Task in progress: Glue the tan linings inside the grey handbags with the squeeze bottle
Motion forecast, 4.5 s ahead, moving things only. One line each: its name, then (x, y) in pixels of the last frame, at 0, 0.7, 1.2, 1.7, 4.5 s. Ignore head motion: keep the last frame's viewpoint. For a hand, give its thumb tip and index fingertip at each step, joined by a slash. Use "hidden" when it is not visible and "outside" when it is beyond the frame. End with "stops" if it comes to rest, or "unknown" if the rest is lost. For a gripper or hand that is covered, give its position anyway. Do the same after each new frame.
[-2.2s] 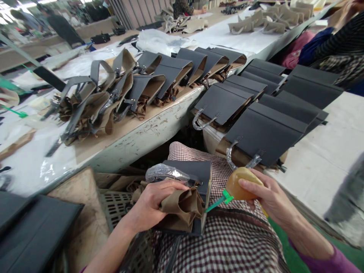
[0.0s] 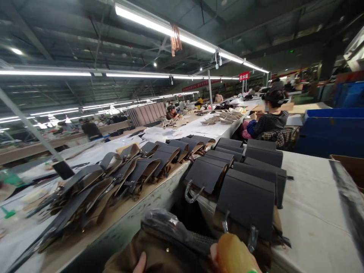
grey handbag with tan lining: (153, 239) (148, 272) (165, 265) outside outside
yellow squeeze bottle with green nozzle: (227, 235) (201, 232) (200, 232) (208, 224) (215, 209)

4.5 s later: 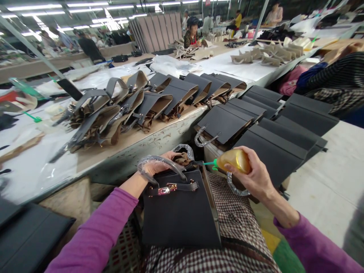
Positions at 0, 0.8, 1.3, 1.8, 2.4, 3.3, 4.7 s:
grey handbag with tan lining: (179, 205) (180, 206) (180, 206) (182, 206) (182, 191) (182, 207) (177, 214)
yellow squeeze bottle with green nozzle: (233, 162) (237, 181) (243, 196) (245, 200) (258, 191) (234, 181) (237, 192)
left hand: (185, 169)/(186, 165) (186, 171)/(188, 166) (186, 171)/(188, 167) (190, 172)/(190, 167) (183, 189)/(190, 188) (185, 214)/(189, 220) (176, 237)/(186, 244)
right hand: (226, 164)/(235, 151) (231, 184)/(235, 171) (237, 199)/(239, 185) (239, 200)/(239, 188) (256, 190)/(261, 182) (228, 182)/(233, 173) (233, 193)/(238, 183)

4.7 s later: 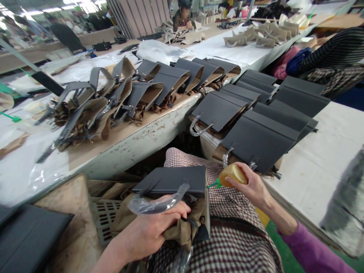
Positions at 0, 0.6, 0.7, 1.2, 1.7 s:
yellow squeeze bottle with green nozzle: (232, 176) (229, 175) (229, 175) (232, 175) (237, 184)
right hand: (227, 177)/(232, 168) (226, 174)/(230, 167) (225, 174)/(230, 167) (228, 170)/(230, 169) (234, 179)/(230, 178)

